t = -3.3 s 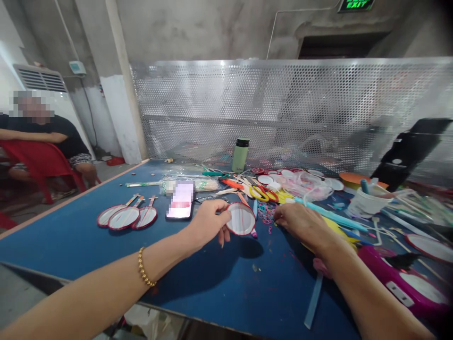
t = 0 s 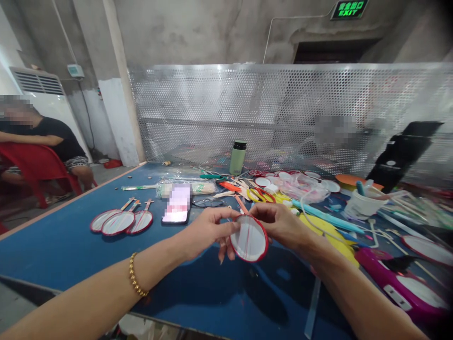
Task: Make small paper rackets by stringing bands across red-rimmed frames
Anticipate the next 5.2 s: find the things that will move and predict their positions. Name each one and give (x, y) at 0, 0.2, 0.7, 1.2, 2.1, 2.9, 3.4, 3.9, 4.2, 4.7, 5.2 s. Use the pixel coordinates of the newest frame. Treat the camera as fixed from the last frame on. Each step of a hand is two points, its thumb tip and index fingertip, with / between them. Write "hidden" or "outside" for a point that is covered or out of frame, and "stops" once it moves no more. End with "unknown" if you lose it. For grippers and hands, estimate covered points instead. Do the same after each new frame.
red-rimmed white paper racket head: (248, 238) (249, 240) (250, 243) (248, 240) (251, 244) (243, 233) (239, 222) stops
thin bamboo stick: hidden hidden hidden hidden hidden hidden (255, 212) (268, 199) (251, 209) (244, 216) (242, 216)
left hand: (245, 224)/(246, 225) (245, 227)/(247, 229) (246, 229)/(250, 228) (246, 229)/(251, 229) (245, 230)/(248, 232) (240, 223)/(240, 227) (237, 217)/(241, 222) (233, 215)/(231, 221) (235, 218)/(233, 224) (236, 218)/(235, 224) (235, 214)/(233, 222)
right hand: (245, 223)/(249, 226) (243, 226)/(248, 229) (242, 226)/(247, 228) (247, 221)/(254, 224) (243, 236)/(251, 234) (251, 231)/(254, 247) (266, 209)/(260, 220) (261, 209)/(256, 197) (244, 233)/(242, 205) (238, 231)/(234, 209) (236, 225)/(231, 212)

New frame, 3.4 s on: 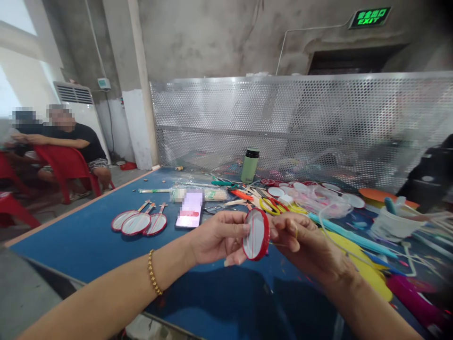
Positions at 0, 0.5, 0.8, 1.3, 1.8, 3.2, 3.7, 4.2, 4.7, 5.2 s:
red-rimmed white paper racket head: (256, 234) (254, 231) (255, 235) (256, 235) (254, 233) (240, 211) (237, 210) (237, 211) (237, 210) (242, 216)
thin bamboo stick: (273, 225) (285, 212) (266, 221) (260, 228) (257, 228) (242, 210) (239, 209) (239, 210) (239, 209) (244, 215)
left hand: (254, 228)/(258, 234) (248, 226)/(246, 232) (250, 229)/(248, 235) (251, 229)/(249, 236) (250, 226)/(247, 233) (234, 210)/(237, 214) (229, 210)/(232, 213) (230, 210)/(234, 212) (230, 209)/(233, 213) (233, 213)/(236, 217)
right hand: (286, 223)/(278, 234) (277, 222)/(271, 209) (259, 245)/(256, 216) (254, 243)/(248, 220) (251, 236)/(245, 223) (251, 221)/(251, 214) (252, 222)/(255, 217) (250, 224)/(254, 217) (251, 224)/(253, 218) (251, 227)/(248, 218)

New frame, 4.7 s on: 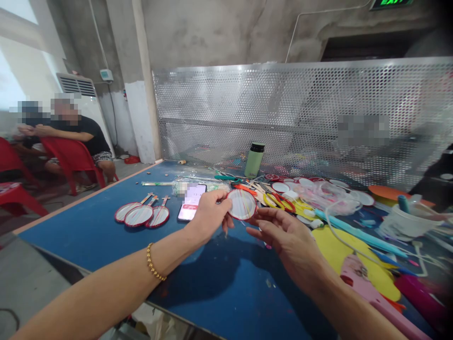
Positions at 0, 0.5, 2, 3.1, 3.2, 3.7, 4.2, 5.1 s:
red-rimmed white paper racket head: (241, 204) (246, 210) (249, 228) (244, 234) (244, 234) (247, 235) (238, 245) (238, 247)
thin bamboo stick: (243, 203) (249, 209) (252, 227) (249, 233) (249, 233) (252, 235) (242, 244) (242, 246)
left hand: (233, 203)/(237, 207) (237, 207)/(240, 212) (249, 212)/(255, 214) (245, 216)/(243, 221) (245, 216)/(243, 221) (243, 228)/(235, 235) (230, 234)/(221, 242) (237, 206)/(231, 213)
right hand: (255, 218)/(258, 213) (255, 222)/(252, 213) (255, 219)/(252, 219) (249, 224)/(250, 229) (249, 225)/(251, 230) (252, 230)/(254, 232) (270, 214)/(268, 217) (334, 188)/(324, 189)

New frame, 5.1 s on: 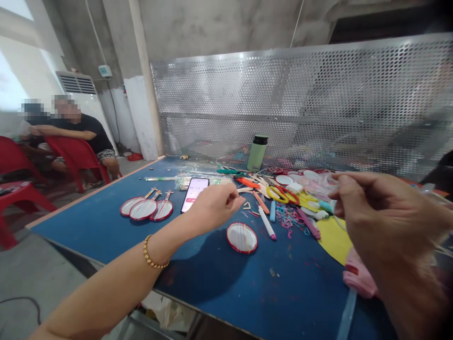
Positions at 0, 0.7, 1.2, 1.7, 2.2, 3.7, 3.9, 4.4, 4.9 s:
red-rimmed white paper racket head: (242, 238) (242, 236) (243, 234) (244, 235) (247, 224) (246, 223) (246, 223) (247, 225) (237, 232)
thin bamboo stick: (246, 237) (246, 236) (247, 234) (248, 234) (251, 222) (251, 221) (251, 222) (251, 225) (240, 232)
left hand: (241, 198)/(235, 205) (243, 259)/(242, 222) (249, 259)/(236, 230) (248, 257)/(247, 227) (245, 242)/(249, 215) (243, 238)/(248, 215) (242, 239)/(248, 213) (243, 243)/(247, 220) (233, 247)/(236, 227)
right hand: (343, 176)/(332, 178) (247, 253)/(247, 221) (249, 246)/(241, 221) (249, 247)/(242, 216) (254, 236)/(247, 204) (254, 234)/(249, 203) (255, 235)/(249, 203) (253, 238)/(247, 208) (244, 244)/(238, 217)

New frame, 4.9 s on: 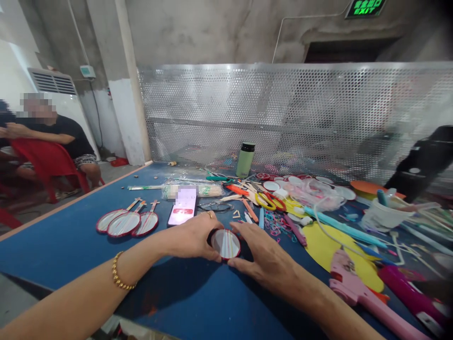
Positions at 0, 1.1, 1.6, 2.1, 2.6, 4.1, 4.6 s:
salmon-orange craft knife: (250, 210) (251, 196) (284, 198) (285, 197) (291, 194) (311, 197) (287, 207)
wooden popsicle stick: hidden hidden hidden hidden hidden (283, 208) (238, 201)
left hand: (222, 263)/(225, 239) (217, 213)/(219, 217) (247, 199)/(246, 204) unknown
right hand: (233, 259)/(227, 229) (248, 206)/(254, 209) (287, 191)/(280, 185) (290, 188)/(282, 183) (297, 185)/(288, 181) (287, 188)/(281, 187) (266, 203)/(263, 200)

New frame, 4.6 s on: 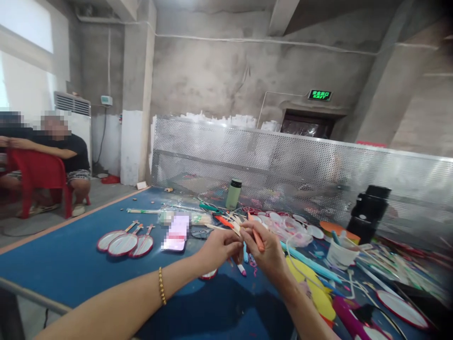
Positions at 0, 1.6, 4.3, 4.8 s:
salmon-orange craft knife: (257, 237) (256, 265) (249, 271) (249, 271)
wooden popsicle stick: (222, 230) (167, 289) (225, 276) (225, 276)
left hand: (245, 245)/(243, 255) (175, 274)/(178, 279) unknown
right hand: (242, 232)/(240, 230) (258, 275)/(251, 273) unknown

